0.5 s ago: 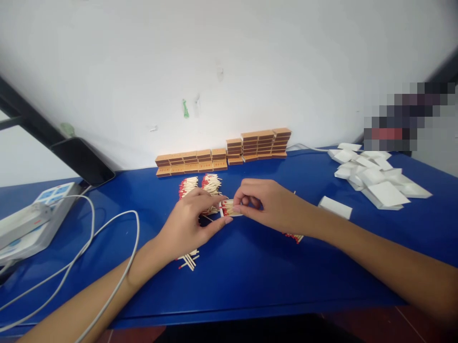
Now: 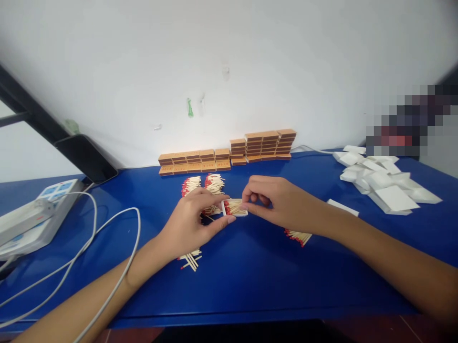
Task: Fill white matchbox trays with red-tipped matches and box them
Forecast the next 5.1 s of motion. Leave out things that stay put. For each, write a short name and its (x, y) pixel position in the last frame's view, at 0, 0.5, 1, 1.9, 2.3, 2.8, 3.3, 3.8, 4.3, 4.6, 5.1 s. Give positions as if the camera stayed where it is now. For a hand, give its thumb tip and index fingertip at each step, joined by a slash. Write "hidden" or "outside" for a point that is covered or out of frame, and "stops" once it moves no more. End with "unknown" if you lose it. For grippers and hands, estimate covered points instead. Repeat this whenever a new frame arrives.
red-tipped match: hidden hidden hidden hidden hidden hidden hidden (294, 196) (274, 193) (274, 192) (271, 191)
left hand: (234, 218)/(235, 200) (235, 220)/(236, 200) (235, 221)/(237, 202) (232, 217)/(232, 196) (233, 219)/(235, 200) (229, 210)/(227, 193) (228, 211)/(227, 192) (229, 213)/(228, 194) stops
right hand: (243, 205)/(248, 208) (245, 205)/(245, 208) (237, 212)/(244, 214) (242, 205)/(244, 210) (240, 207)/(244, 211) (266, 169)/(269, 172) (276, 188)/(281, 190) (300, 199)/(303, 198) (281, 195)/(284, 195) (274, 191)/(276, 189) (271, 190)/(276, 192)

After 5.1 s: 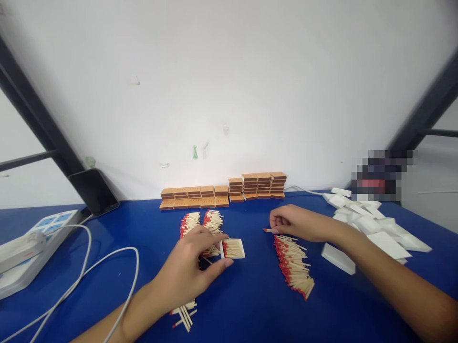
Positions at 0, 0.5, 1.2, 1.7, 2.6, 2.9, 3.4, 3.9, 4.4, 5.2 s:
white matchbox tray: (233, 249) (230, 246) (231, 244) (235, 248) (237, 247) (237, 249) (228, 236) (231, 241) (232, 244) (233, 247)
red-tipped match: (270, 230) (259, 225) (234, 241) (236, 243) hidden hidden hidden hidden hidden hidden
red-tipped match: (270, 232) (260, 227) (234, 243) (236, 245) hidden hidden hidden hidden hidden hidden
small bunch of red-tipped matches: hidden hidden hidden hidden hidden hidden hidden (284, 235) (284, 235) (280, 225)
left hand: (229, 259)/(231, 237) (228, 255)/(228, 234) (230, 255)/(228, 232) (233, 260)/(231, 236) (233, 259)/(232, 234) (234, 261)/(235, 237) (226, 246)/(224, 226) (228, 252)/(229, 229) (229, 254)/(229, 233) (230, 257)/(232, 235)
right hand: (271, 230)/(276, 233) (260, 223)/(265, 228) (243, 237)/(244, 243) (238, 242)/(239, 245) (240, 241)/(242, 242) (237, 243)/(242, 244) (291, 235)/(295, 233) (289, 251)/(297, 246) (286, 242)/(295, 242) (291, 230)/(295, 229)

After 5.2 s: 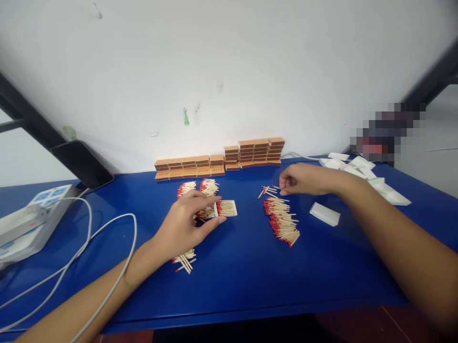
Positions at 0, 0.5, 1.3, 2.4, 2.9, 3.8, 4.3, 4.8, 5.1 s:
small bunch of red-tipped matches: (271, 189) (270, 188) (268, 191) (270, 187) (270, 187) (268, 189) (269, 189) (268, 188) (246, 187)
right hand: (281, 192)/(285, 192) (276, 191)/(278, 191) (275, 196)/(277, 197) (273, 195)/(279, 195) (271, 189)/(276, 190) (271, 194)/(275, 195) (270, 194)/(276, 194) (267, 189)/(274, 192) (246, 189)/(252, 192)

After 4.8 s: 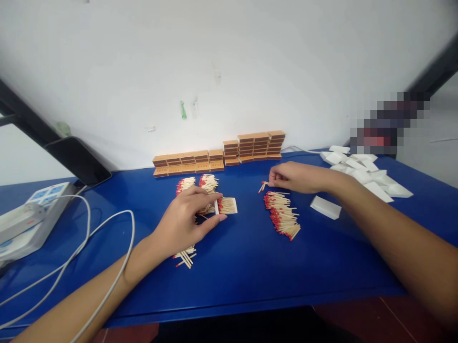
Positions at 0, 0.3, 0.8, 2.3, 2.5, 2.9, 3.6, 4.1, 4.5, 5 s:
small bunch of red-tipped matches: (268, 183) (246, 182) (230, 202) hidden hidden hidden hidden hidden hidden hidden
red-tipped match: (260, 188) (260, 188) (260, 188) (260, 188) (258, 187) (249, 184) (249, 184) (253, 184) (260, 190) (257, 189)
red-tipped match: hidden hidden hidden (267, 188) (266, 187) (261, 191) stops
right hand: (267, 184)/(274, 186) (246, 184)/(252, 187) (230, 207)/(236, 209) (266, 187)/(271, 188) (266, 185)/(270, 188) (262, 188)/(267, 191) (261, 184)/(264, 188) (257, 181)/(258, 185) (257, 192)/(264, 192) (258, 188)/(263, 191)

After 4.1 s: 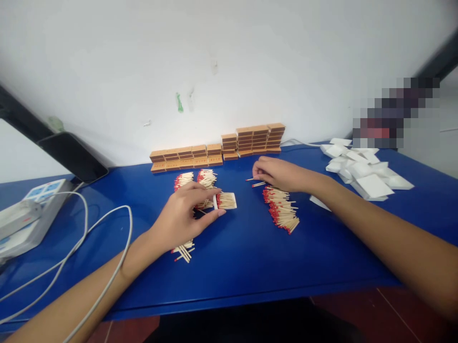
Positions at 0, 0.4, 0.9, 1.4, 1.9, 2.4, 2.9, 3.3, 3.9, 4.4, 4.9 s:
red-tipped match: (252, 179) (258, 185) (256, 184) (257, 180) (253, 186) (226, 194) (227, 195) hidden hidden hidden hidden
red-tipped match: (258, 185) (258, 185) (258, 185) (258, 185) (254, 187) (227, 197) (228, 198) hidden hidden hidden hidden
right hand: (256, 176)/(257, 180) (256, 187)/(263, 186) (256, 183)/(262, 186) (258, 179)/(263, 183) (254, 185)/(261, 187) (229, 194)/(235, 200) (230, 196)/(233, 199) (234, 200)/(238, 202) (235, 201)/(234, 202) (233, 201)/(237, 204) (232, 194)/(235, 188)

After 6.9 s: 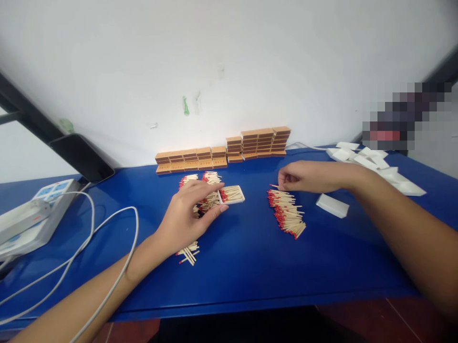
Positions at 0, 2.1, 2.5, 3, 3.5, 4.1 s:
white matchbox tray: (231, 195) (232, 197) (235, 202) stops
red-tipped match: (276, 186) (269, 191) (242, 187) (236, 200) stops
left hand: (226, 206)/(228, 185) (226, 208)/(229, 186) (230, 212)/(230, 190) stops
right hand: (282, 189)/(288, 191) (278, 198)/(286, 197) (251, 197)/(254, 194) (247, 210)/(246, 209) (247, 205)/(248, 206) (242, 207)/(245, 209)

